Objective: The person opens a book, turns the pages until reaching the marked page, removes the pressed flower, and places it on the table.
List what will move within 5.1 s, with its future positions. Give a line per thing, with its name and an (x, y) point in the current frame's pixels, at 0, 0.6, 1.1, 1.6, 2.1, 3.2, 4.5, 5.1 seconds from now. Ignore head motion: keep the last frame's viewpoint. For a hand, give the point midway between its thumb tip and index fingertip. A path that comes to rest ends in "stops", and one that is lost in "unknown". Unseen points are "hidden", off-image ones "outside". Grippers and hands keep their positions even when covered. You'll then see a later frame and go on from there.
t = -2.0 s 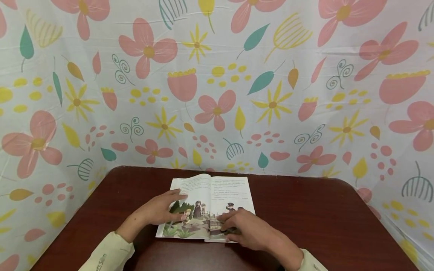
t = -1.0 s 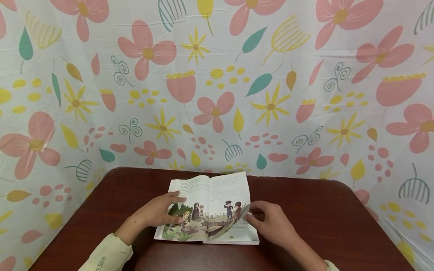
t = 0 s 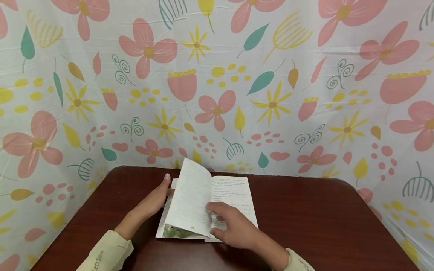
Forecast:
left hand: (179, 178) (193, 202) (193, 209) (192, 209) (192, 209) (192, 209) (181, 179) (193, 200)
right hand: (215, 218) (215, 226) (221, 236) (231, 237) (238, 239) (246, 231) (219, 220) (218, 231)

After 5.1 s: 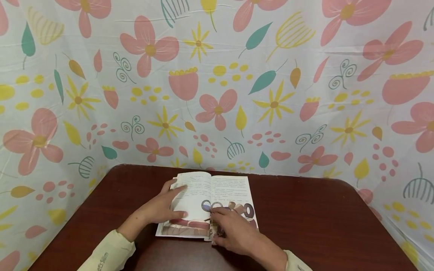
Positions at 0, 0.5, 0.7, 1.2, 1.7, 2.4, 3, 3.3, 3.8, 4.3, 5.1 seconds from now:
right hand: (218, 230) (220, 238) (221, 238) (221, 238) (228, 232) (256, 203) (225, 211) (218, 215) (215, 219) (220, 232) (243, 232)

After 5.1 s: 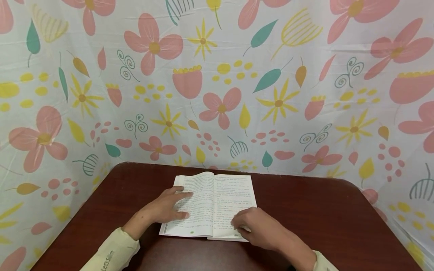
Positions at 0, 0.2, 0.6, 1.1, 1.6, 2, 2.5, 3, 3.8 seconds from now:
right hand: (246, 231) (254, 226) (258, 212) (228, 215) (219, 217) (216, 220) (224, 233) (230, 234) (257, 226)

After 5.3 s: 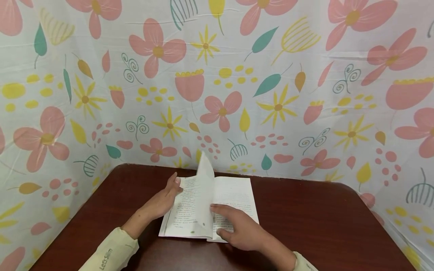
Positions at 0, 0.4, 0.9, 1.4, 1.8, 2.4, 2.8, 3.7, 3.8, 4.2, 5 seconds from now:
left hand: (184, 176) (188, 182) (196, 204) (196, 206) (196, 206) (196, 206) (196, 206) (196, 197) (194, 192) (185, 179) (197, 203)
right hand: (222, 219) (218, 224) (223, 232) (230, 236) (238, 231) (264, 223) (264, 220) (234, 217) (231, 217) (223, 220) (225, 230)

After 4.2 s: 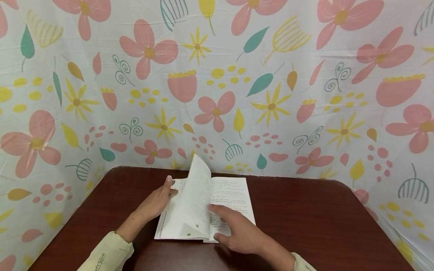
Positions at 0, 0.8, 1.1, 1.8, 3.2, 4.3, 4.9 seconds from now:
left hand: (180, 180) (193, 204) (193, 206) (193, 207) (194, 205) (184, 183) (187, 194)
right hand: (219, 220) (220, 230) (222, 235) (236, 235) (252, 217) (218, 222) (217, 229)

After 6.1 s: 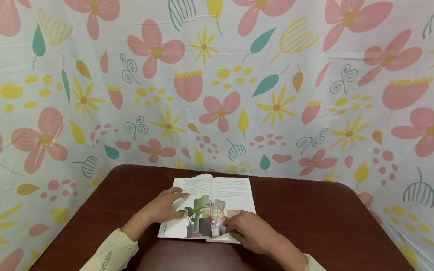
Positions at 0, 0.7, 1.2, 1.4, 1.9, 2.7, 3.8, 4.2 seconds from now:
left hand: (195, 206) (194, 206) (195, 206) (195, 207) (195, 206) (194, 194) (196, 200) (195, 204)
right hand: (233, 234) (260, 229) (263, 228) (263, 227) (264, 226) (234, 224) (218, 231) (222, 238)

